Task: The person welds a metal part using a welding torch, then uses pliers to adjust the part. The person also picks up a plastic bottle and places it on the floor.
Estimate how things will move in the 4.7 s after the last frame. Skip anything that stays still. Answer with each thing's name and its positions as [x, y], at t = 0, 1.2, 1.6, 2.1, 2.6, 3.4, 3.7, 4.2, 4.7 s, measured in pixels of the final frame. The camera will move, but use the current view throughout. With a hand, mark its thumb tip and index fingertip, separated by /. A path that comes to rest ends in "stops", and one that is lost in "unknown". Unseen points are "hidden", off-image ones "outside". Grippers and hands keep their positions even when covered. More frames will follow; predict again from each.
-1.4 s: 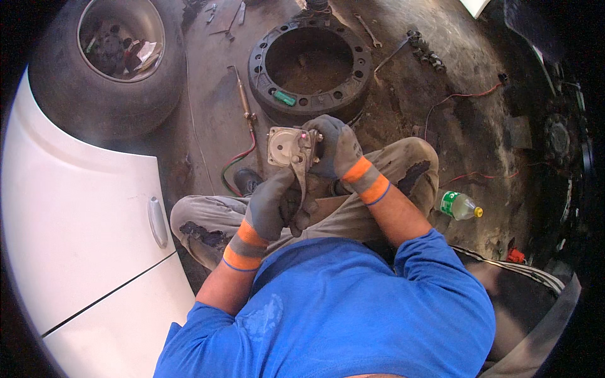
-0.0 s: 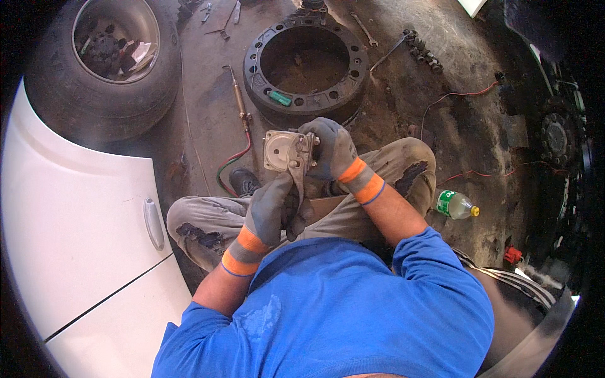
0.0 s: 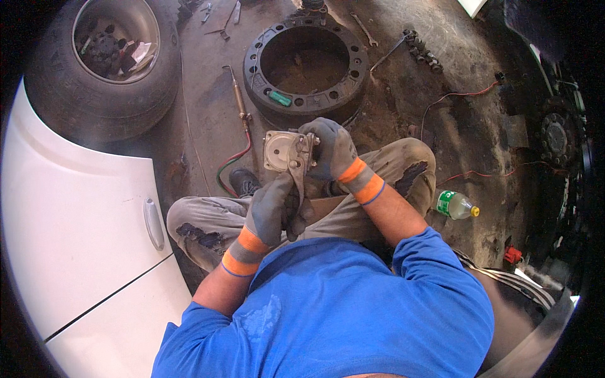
silver metal valve housing: [285, 151] [285, 156] [287, 160] [285, 154] [291, 129] [294, 123] [294, 118] [294, 110] [297, 110]
metal slip-joint pliers: [297, 170] [297, 174] [294, 176] [292, 174] [284, 170] [313, 157] [315, 154] [320, 146] [322, 147]
left hand: [288, 187]/[302, 195] [294, 202]/[293, 195] [281, 190]/[289, 197] [276, 180]/[289, 197] [275, 185]/[295, 179] [307, 172]/[323, 171] [330, 177]/[334, 181] [347, 187]/[346, 172] [340, 192]/[342, 180]
right hand: [300, 158]/[304, 133] [300, 163]/[302, 137] [303, 166]/[301, 138] [305, 167]/[303, 137] [302, 149]/[311, 125] [308, 140]/[315, 121] [305, 137]/[312, 117] [302, 134]/[310, 110] [308, 130]/[313, 114]

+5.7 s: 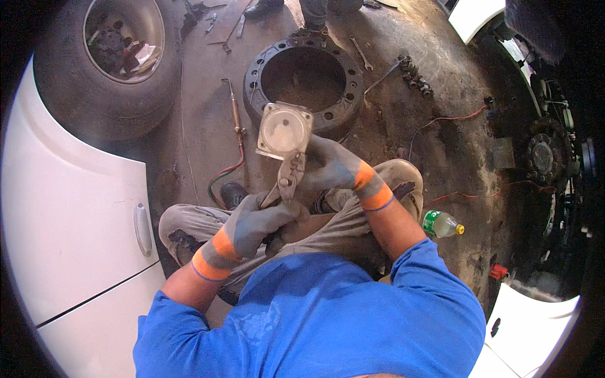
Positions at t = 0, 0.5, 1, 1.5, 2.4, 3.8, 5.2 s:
silver metal valve housing: [285, 130] [307, 148] [309, 144] [307, 149] [330, 134] [309, 134] [300, 148]
metal slip-joint pliers: [286, 183] [302, 205] [307, 202] [305, 206] [322, 196] [260, 163] [259, 178]
left hand: [296, 206]/[301, 217] [311, 226]/[320, 238] [320, 220]/[330, 231] [314, 226]/[324, 236] [335, 212]/[340, 228] [238, 181]/[246, 155] [235, 192]/[238, 169]
right hand: [296, 181]/[285, 147] [294, 191]/[279, 169] [293, 187]/[280, 165] [300, 167]/[282, 160] [299, 163]/[294, 149] [305, 162]/[304, 142] [307, 167]/[303, 143]

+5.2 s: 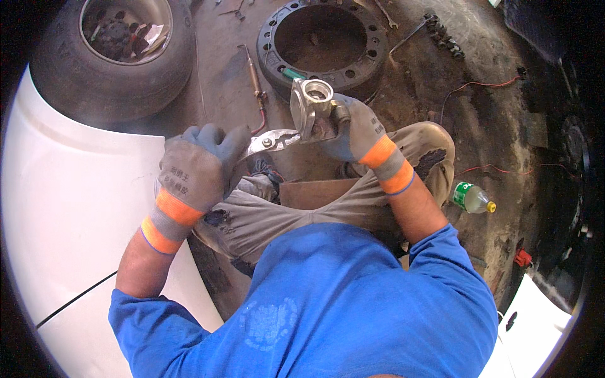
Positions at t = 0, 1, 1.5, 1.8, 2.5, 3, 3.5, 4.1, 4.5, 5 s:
silver metal valve housing: [314, 108] [305, 109] [308, 107] [303, 114] [306, 112] [307, 112] [312, 109] [318, 109] [309, 109] [297, 130]
left hand: [241, 159]/[241, 135] [234, 157]/[238, 138] [237, 161]/[242, 145] [232, 156]/[245, 129] [230, 149]/[245, 117] [232, 156]/[243, 127] [235, 160]/[239, 136] [241, 164]/[243, 146] [231, 146]/[240, 116] [231, 160]/[233, 136]
right hand: [322, 128]/[316, 103] [314, 137]/[310, 118] [313, 131]/[311, 105] [306, 139]/[305, 122] [308, 140]/[305, 123] [310, 139]/[306, 120] [309, 129]/[305, 104] [314, 125]/[315, 92] [309, 139]/[301, 122] [315, 168]/[305, 169]

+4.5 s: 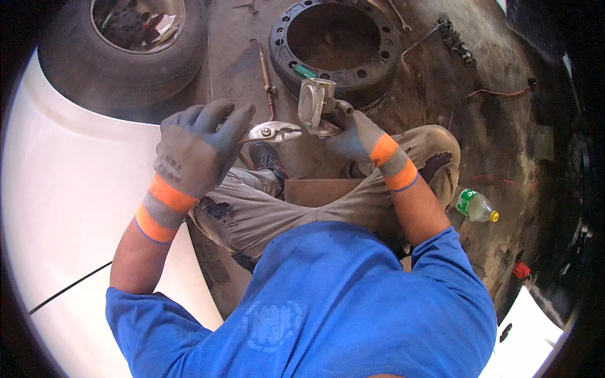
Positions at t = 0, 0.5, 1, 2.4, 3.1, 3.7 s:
silver metal valve housing: [318, 106] [305, 125] [305, 132] [303, 135] [308, 117] [305, 111]
left hand: [238, 138]/[249, 108] [237, 151]/[241, 128] [237, 132]/[249, 115] [235, 138]/[239, 115] [226, 140]/[227, 125] [231, 152]/[224, 140]
right hand: [316, 136]/[309, 118] [321, 165]/[311, 166] [321, 167]/[316, 174] [318, 170]/[322, 178] [321, 152]/[310, 145] [318, 142]/[313, 128]

